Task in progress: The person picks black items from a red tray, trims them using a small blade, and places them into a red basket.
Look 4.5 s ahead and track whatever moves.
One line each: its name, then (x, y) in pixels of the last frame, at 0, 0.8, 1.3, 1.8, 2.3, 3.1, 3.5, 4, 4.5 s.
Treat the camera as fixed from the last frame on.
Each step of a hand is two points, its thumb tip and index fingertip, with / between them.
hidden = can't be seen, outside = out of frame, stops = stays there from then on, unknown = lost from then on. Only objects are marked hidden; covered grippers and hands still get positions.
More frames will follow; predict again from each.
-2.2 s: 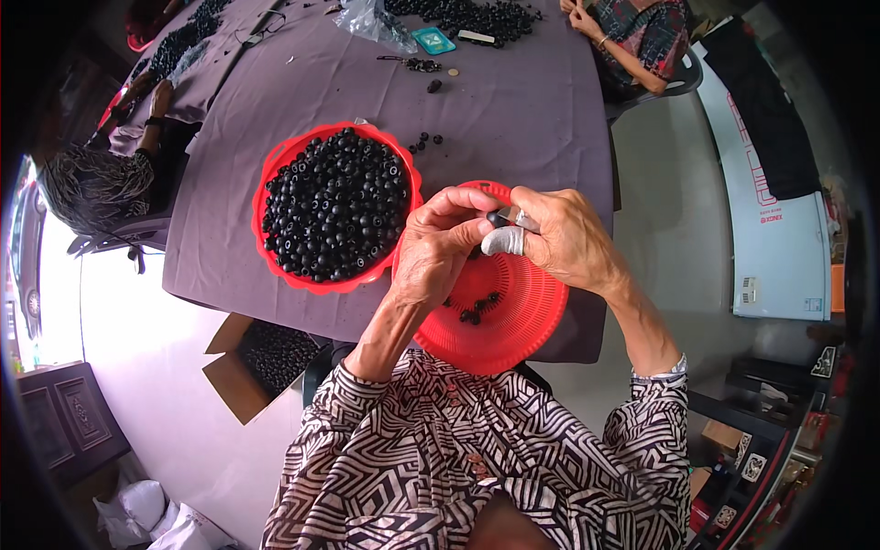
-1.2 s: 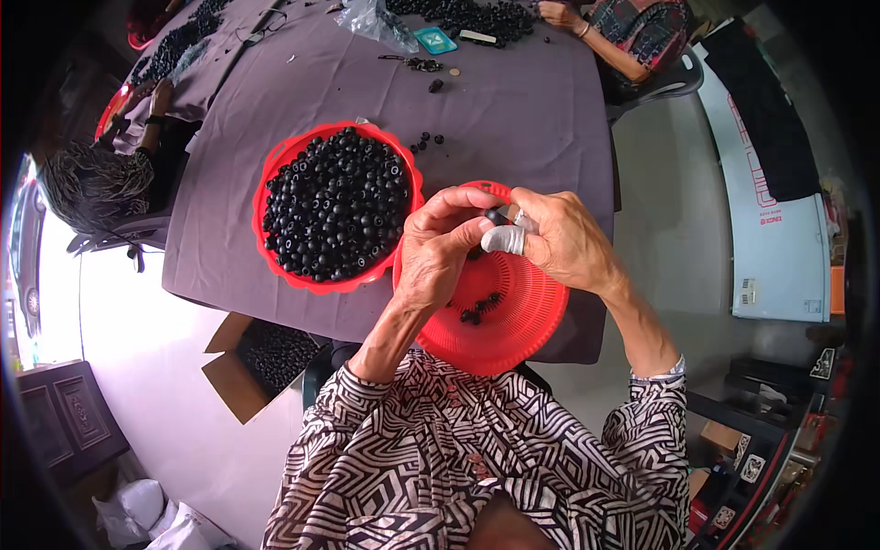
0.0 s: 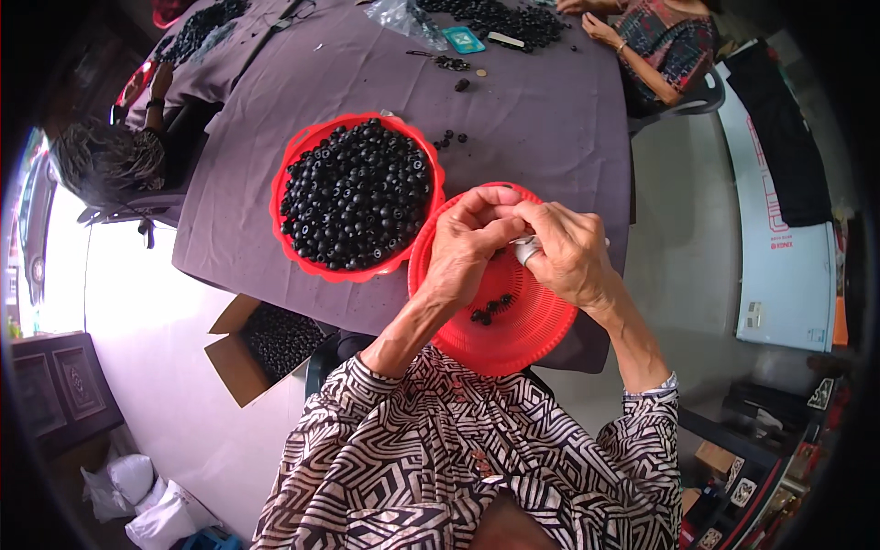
small knife with white handle: (533, 241) (554, 243) (559, 247) (540, 251) (543, 252) (555, 237) (558, 239) (549, 239) (547, 233)
left hand: (516, 220)/(513, 198) (498, 225)/(509, 210) (500, 228)/(509, 219) (499, 235)/(507, 222) (501, 242)/(511, 226) (503, 230)/(519, 221) (496, 230)/(507, 214) (499, 222)/(516, 213) (503, 231)/(510, 209)
right hand: (526, 230)/(515, 209) (522, 244)/(516, 221) (529, 246)/(519, 222) (525, 242)/(511, 221) (527, 245)/(513, 225) (531, 243)/(530, 223) (529, 241)/(538, 227) (530, 236)/(521, 215) (511, 262)/(552, 237)

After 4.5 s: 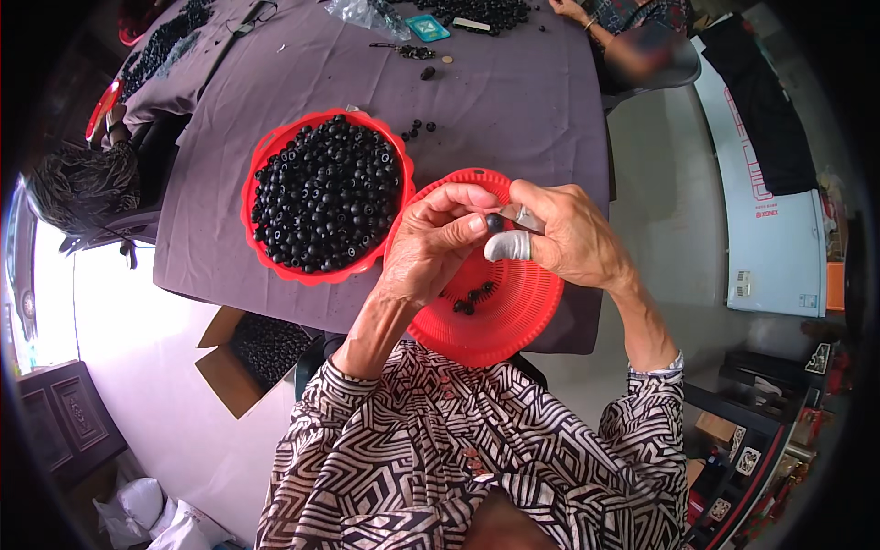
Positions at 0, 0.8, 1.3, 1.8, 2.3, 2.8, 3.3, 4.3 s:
small knife with white handle: (525, 217) (520, 220) (516, 220) (520, 216) (514, 220) (524, 227) (507, 236) (475, 245)
left hand: (478, 218)/(484, 195) (482, 221)/(484, 194) (479, 217)/(486, 196) (478, 215)/(485, 191) (477, 216)/(483, 191) (471, 211)/(476, 175) (478, 221)/(482, 194) (360, 212)/(357, 202)
right hand: (489, 250)/(530, 221) (485, 242)/(527, 226) (492, 230)/(520, 224) (481, 238)/(520, 219) (481, 235)/(518, 223) (487, 229)/(484, 196) (501, 229)/(487, 208) (467, 257)/(477, 246)

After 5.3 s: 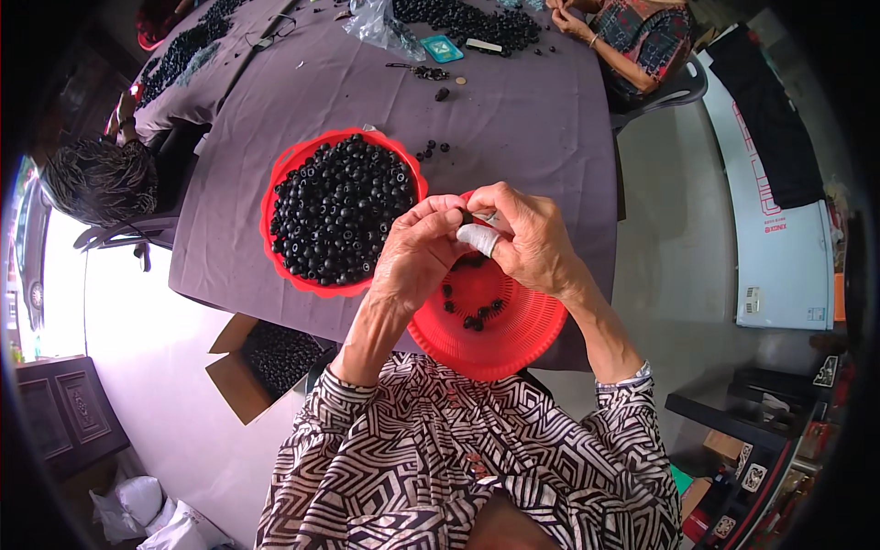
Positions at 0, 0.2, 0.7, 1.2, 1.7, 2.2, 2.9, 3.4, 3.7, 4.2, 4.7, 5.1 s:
small knife with white handle: (495, 221) (505, 211) (513, 217) (513, 220) (511, 220) (512, 226) (513, 223) (516, 229) (512, 244) (509, 270) (491, 242) (502, 202)
black bead-like cap: (465, 216) (471, 216) (486, 218) (489, 219) (490, 217) (492, 217) (491, 219) (493, 220) hidden hidden hidden hidden
black bead-like cap: hidden hidden hidden hidden hidden hidden hidden hidden hidden hidden (401, 197) (470, 207)
left hand: (451, 210)/(462, 204) (455, 215)/(467, 209) (468, 213)/(485, 199) (472, 217)/(487, 202) (474, 214)/(487, 201) (477, 212)/(492, 202) (474, 213)/(490, 203) (482, 214)/(488, 200) (491, 233)/(492, 220) (373, 211)/(365, 196) (396, 201)/(395, 188) (464, 213)/(468, 188)
right hand: (469, 227)/(479, 207) (475, 216)/(487, 199) (478, 236)/(515, 221) (477, 244)/(525, 222) (483, 234)/(518, 220) (491, 233)/(521, 224) (479, 241)/(522, 226) (489, 234)/(498, 210) (512, 243)/(494, 221) (487, 278)/(496, 258) (476, 251)/(489, 243) (479, 215)/(503, 203)

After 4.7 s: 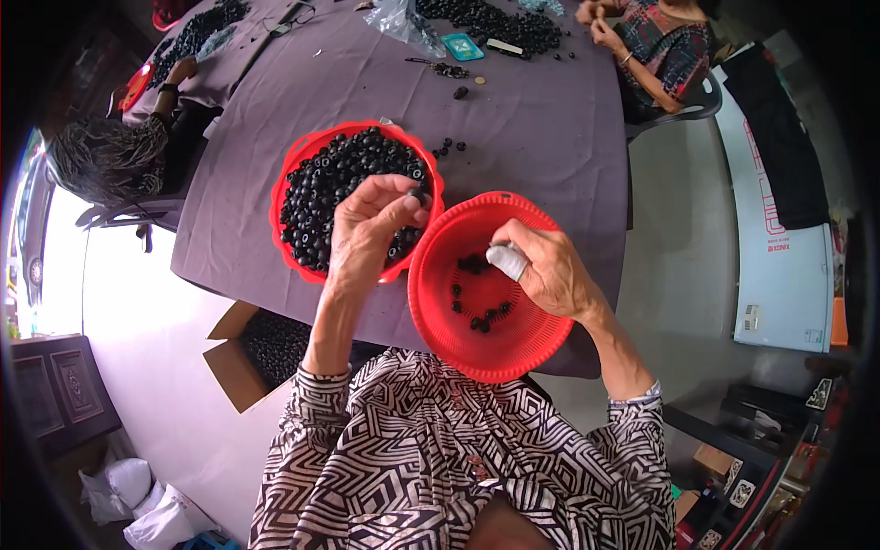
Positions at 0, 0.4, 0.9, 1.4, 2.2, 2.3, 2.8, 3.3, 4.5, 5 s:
small knife with white handle: (506, 246) (522, 208) (536, 223) (531, 225) (523, 232) (523, 232) (538, 230) (517, 254) (501, 219) (535, 224)
black bead-like cap: (418, 195) (490, 211) (505, 221) (504, 225) (503, 232) (503, 232) (503, 226) hidden hidden hidden
black bead-like cap: hidden hidden hidden hidden hidden hidden hidden hidden (447, 207) (497, 208)
left hand: (413, 199)/(413, 186) (484, 217)/(489, 191) (499, 229)/(505, 207) (501, 231)/(509, 211) (499, 234)/(506, 217) (500, 235)/(507, 218) (495, 230)/(503, 207) (497, 231)/(492, 223) (427, 201)/(446, 188) (483, 208)/(497, 193)
right hand: (491, 255)/(504, 247) (498, 219)/(523, 209) (499, 244)/(542, 220) (496, 247)/(539, 221) (508, 242)/(530, 228) (513, 241)/(527, 230) (503, 248)/(544, 231) (521, 250)/(510, 223) (478, 231)/(496, 217) (507, 222)/(507, 201)

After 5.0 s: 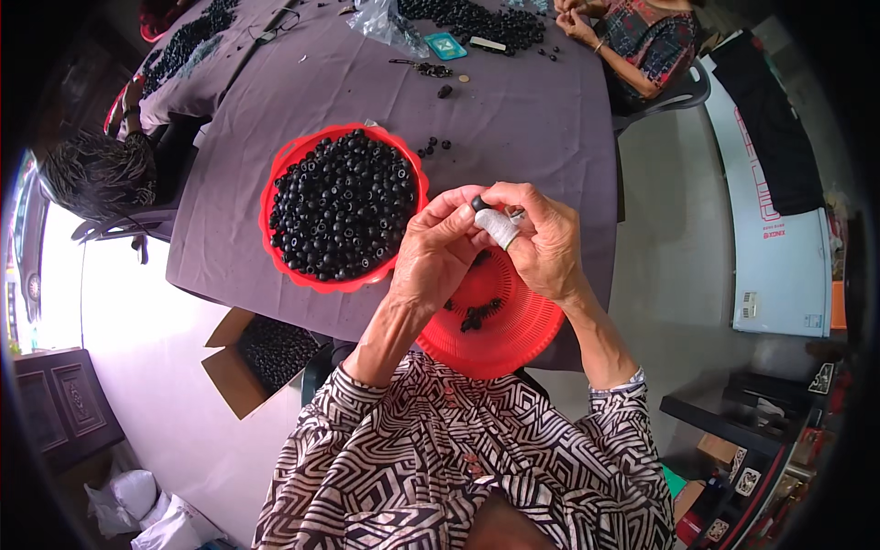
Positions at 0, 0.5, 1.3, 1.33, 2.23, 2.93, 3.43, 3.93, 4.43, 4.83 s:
small knife with white handle: (518, 217) (522, 213) (518, 219) (517, 218) (527, 218) (521, 226) (520, 234) (529, 238) (511, 243) (506, 258)
black bead-like cap: (480, 203) (492, 214) (493, 218) (493, 217) (499, 220) (500, 225) (502, 233) (500, 228) hidden hidden
left hand: (466, 204)/(479, 189) (480, 216)/(487, 191) (481, 221)/(491, 200) (481, 221)/(491, 200) (485, 219)/(496, 202) (488, 224)/(499, 207) (492, 233)/(502, 218) (485, 229)/(497, 213) (492, 225)/(486, 215) (441, 228)/(442, 216)
right hand: (490, 217)/(489, 195) (481, 242)/(529, 214) (481, 246)/(532, 220) (481, 245)/(531, 220) (500, 231)/(526, 219) (511, 229)/(523, 221) (506, 238)/(523, 232) (501, 259)/(525, 238) (510, 237)/(505, 215) (506, 261)/(505, 243)

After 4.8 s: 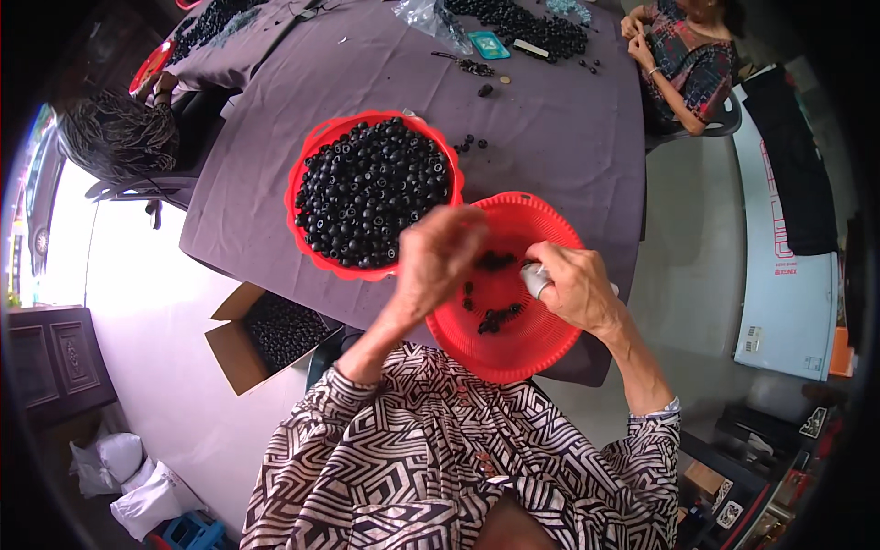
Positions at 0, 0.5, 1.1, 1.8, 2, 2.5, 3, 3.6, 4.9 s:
small knife with white handle: (536, 267) (531, 257) (554, 218) (551, 224) (551, 225) (543, 233) (564, 232) (540, 254) (553, 240)
black bead-like cap: hidden (386, 166) (530, 211) (529, 218) (529, 219) (528, 226) (530, 227) (533, 243) hidden
left hand: (476, 228)/(478, 216) (381, 172)/(383, 166) (513, 200)/(531, 193) (509, 208)/(526, 198) (512, 207)/(529, 201) (515, 212)/(530, 209) (517, 213)/(530, 209) (524, 239)/(522, 229) (519, 234)/(533, 220)
right hand: (535, 269)/(537, 251) (520, 265)/(529, 254) (513, 236)/(563, 221) (528, 231)/(554, 225) (527, 232)/(553, 226) (525, 237)/(547, 228) (529, 242)/(558, 226) (540, 251)/(540, 237) (529, 250)/(552, 241)

